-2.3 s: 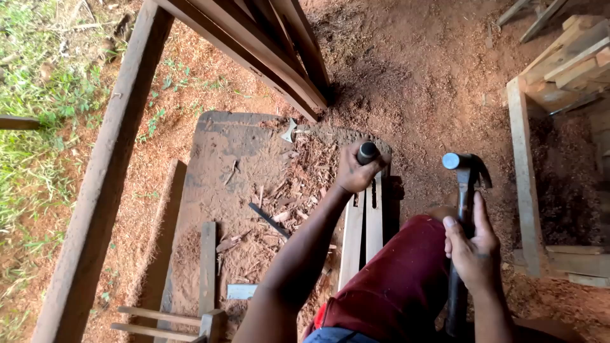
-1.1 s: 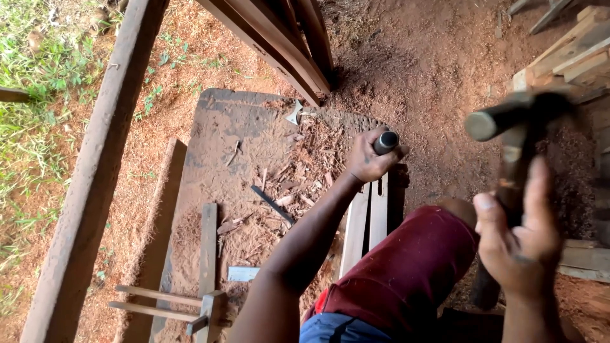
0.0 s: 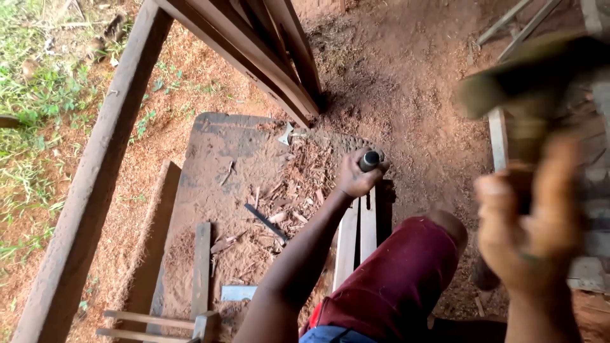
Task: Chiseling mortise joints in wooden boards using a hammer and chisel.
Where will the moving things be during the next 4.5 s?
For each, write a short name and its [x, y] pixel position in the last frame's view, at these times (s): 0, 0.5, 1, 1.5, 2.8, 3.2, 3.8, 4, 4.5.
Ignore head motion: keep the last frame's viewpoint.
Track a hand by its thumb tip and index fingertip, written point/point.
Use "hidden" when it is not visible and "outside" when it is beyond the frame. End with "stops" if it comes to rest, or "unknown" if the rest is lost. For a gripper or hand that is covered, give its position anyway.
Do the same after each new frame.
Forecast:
claw hammer: [526, 148] [439, 214] [452, 220] [445, 216] [409, 198] [414, 180] [441, 232] [438, 229] [432, 228]
wide chisel with black handle: [368, 166] [327, 175] [356, 156] [358, 150] [358, 176] [364, 174] [358, 165] stops
left hand: [388, 164]/[370, 170] [333, 164]/[334, 169] [380, 152]/[364, 161] [381, 147]/[366, 157] [378, 177]/[367, 179] [384, 175]/[378, 170] [380, 164]/[368, 170] stops
right hand: [499, 175]/[555, 135] [431, 231]/[443, 195] [441, 234]/[460, 203] [435, 230]/[451, 199] [404, 216]/[411, 179] [404, 211]/[431, 170] [432, 252]/[447, 220] [428, 249]/[443, 217] [422, 247]/[437, 215]

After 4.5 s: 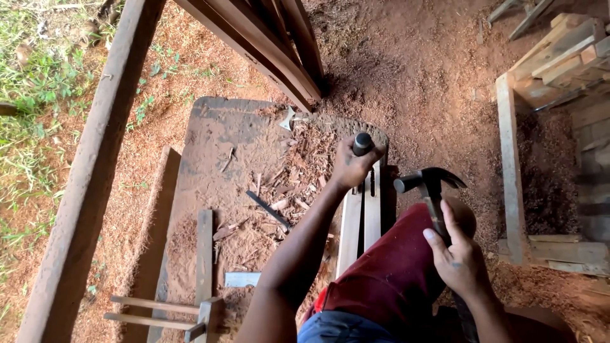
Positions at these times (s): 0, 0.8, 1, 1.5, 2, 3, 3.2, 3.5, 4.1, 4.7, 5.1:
claw hammer: [437, 215] [407, 206] [435, 199] [404, 210] [447, 211] [445, 208] [441, 210] [442, 208] [396, 173] [419, 176] [451, 208]
wide chisel with black handle: [361, 150] [362, 178] [364, 172] [354, 184] [347, 157] [360, 135] [357, 130] [358, 135] [351, 161] [365, 158] [336, 156]
left hand: [383, 149]/[371, 157] [383, 176]/[374, 172] [387, 174]/[372, 171] [374, 186]/[363, 186] [372, 153]/[355, 161] [381, 136]/[371, 141] [375, 131]/[370, 138] [379, 137]/[369, 143] [377, 152]/[378, 149] [386, 158]/[382, 156] [344, 145]/[341, 151]
right hand: [428, 235]/[443, 202] [403, 223]/[410, 189] [429, 230]/[443, 190] [400, 224]/[407, 190] [438, 232]/[458, 203] [435, 228]/[452, 196] [433, 230]/[448, 198] [432, 226]/[450, 193] [396, 197]/[393, 153] [413, 200]/[425, 161] [441, 231]/[454, 190]

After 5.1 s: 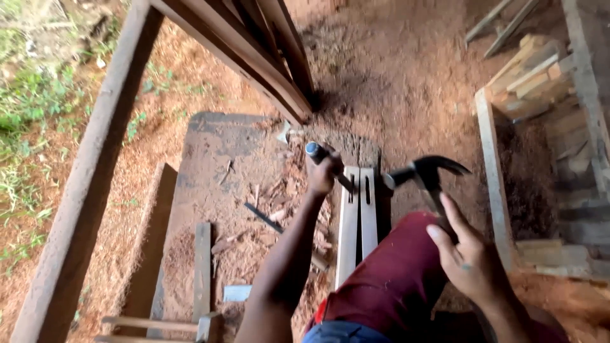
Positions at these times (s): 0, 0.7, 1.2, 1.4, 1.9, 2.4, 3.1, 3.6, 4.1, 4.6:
claw hammer: [439, 212] [508, 210] [403, 218] [428, 230] [426, 231] [537, 189] [437, 223] [433, 224] stops
wide chisel with black handle: [330, 167] [368, 179] [362, 196] [352, 178] [363, 167] [369, 166] [340, 192] [319, 202] [309, 214] [309, 214]
narrow chisel with wooden handle: [281, 231] [281, 231] [281, 231] [281, 231] [281, 231] [281, 231] [281, 231] [281, 231] [283, 240] [276, 172]
left hand: [338, 156]/[334, 162] [379, 180]/[371, 182] [374, 194]/[361, 190] [362, 175]/[353, 174] [376, 165]/[363, 169] [377, 167]/[367, 170] [331, 178]/[334, 186] [321, 212]/[333, 210] [302, 267]/[314, 257] [322, 167]/[285, 136]
right hand: [431, 233]/[441, 195] [487, 245]/[527, 200] [402, 238]/[409, 204] [419, 248]/[431, 216] [417, 247]/[431, 217] [513, 213]/[548, 179] [431, 238]/[442, 209] [424, 238]/[436, 208] stops

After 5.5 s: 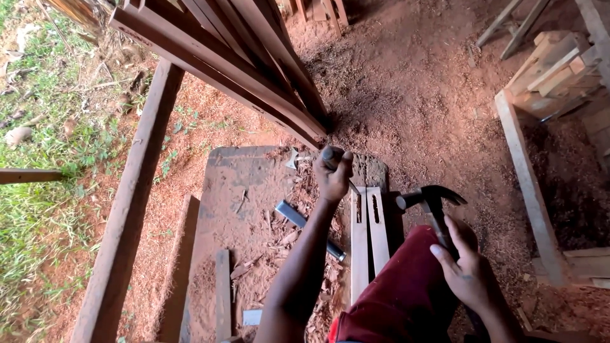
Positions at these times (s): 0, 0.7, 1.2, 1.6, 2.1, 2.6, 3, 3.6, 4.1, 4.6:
claw hammer: [442, 232] [442, 233] [411, 195] [580, 215] [438, 214] [453, 239] [458, 239] [452, 242] [455, 245] [555, 212]
narrow chisel with wooden handle: [338, 170] [351, 178] [361, 180] [361, 178] [358, 219] [365, 145] [350, 142] [366, 168] [394, 171] [400, 168]
left hand: [350, 154]/[346, 163] [364, 163]/[356, 177] [375, 173]/[369, 172] [382, 168]/[367, 178] [378, 212]/[363, 220] [386, 112]/[377, 121] [352, 116]/[361, 116] [381, 160]/[373, 167] [415, 169]/[404, 171] [418, 164]/[414, 166]
right hand: [435, 248]/[446, 215] [432, 252]/[447, 218] [404, 217]/[410, 201] [593, 212]/[572, 193] [425, 231]/[441, 197] [441, 256]/[462, 229] [444, 257]/[467, 229] [439, 257]/[460, 228] [442, 259]/[464, 231] [525, 226]/[592, 199]

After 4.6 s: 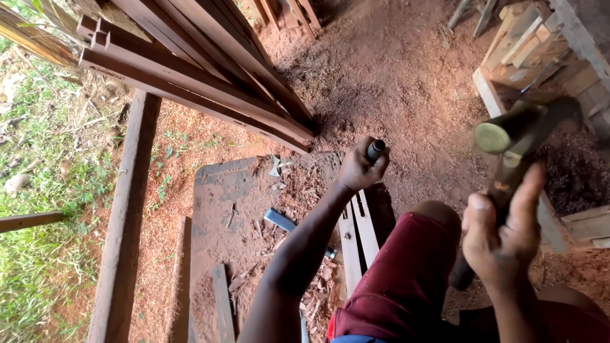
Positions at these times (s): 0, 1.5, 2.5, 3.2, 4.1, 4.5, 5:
claw hammer: [506, 179] [397, 185] [426, 210] [421, 218] [418, 211] [410, 194] [428, 195]
narrow chisel with wooden handle: [370, 159] [344, 196] [325, 151] [314, 194] [311, 198] [333, 198] [336, 201]
left hand: [384, 153]/[381, 155] [355, 188]/[347, 194] [322, 139]/[331, 137] [325, 187]/[327, 187] [320, 184]/[324, 184] [344, 183]/[345, 177] [345, 187]/[346, 179]
right hand: [482, 197]/[535, 162] [390, 204]/[400, 169] [413, 226]/[424, 206] [406, 234]/[417, 217] [402, 229]/[412, 205] [394, 221]/[394, 222] [396, 225]/[401, 247]

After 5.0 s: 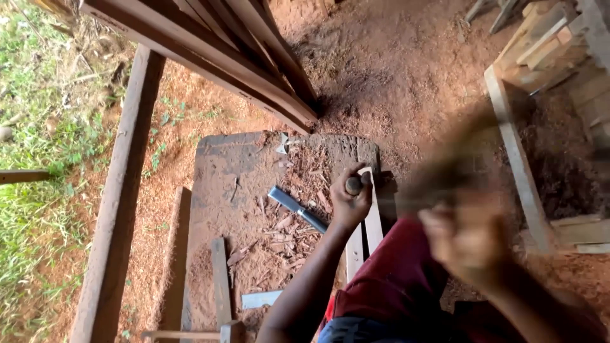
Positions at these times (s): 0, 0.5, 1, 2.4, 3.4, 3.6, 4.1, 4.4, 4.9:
claw hammer: [467, 191] [430, 211] [432, 217] [438, 217] [378, 210] [413, 202] [423, 211] [424, 214] [438, 215]
narrow chisel with wooden handle: [354, 188] [346, 149] [362, 240] [319, 186] [346, 187] [352, 188] [349, 147] [360, 245] [369, 166]
left hand: [366, 174]/[366, 167] [359, 124]/[354, 133] [385, 258]/[375, 259] [333, 177]/[327, 189] [370, 181]/[381, 174] [374, 185]/[360, 187] [359, 129]/[358, 136] [384, 260]/[367, 258] [395, 161]/[380, 169]
right hand: [429, 219]/[432, 241] [420, 228]/[436, 198] [421, 233]/[438, 202] [427, 236]/[447, 206] [389, 236]/[382, 199] [406, 229]/[417, 194] [414, 230]/[427, 198] [413, 229]/[431, 201] [426, 228]/[444, 200]

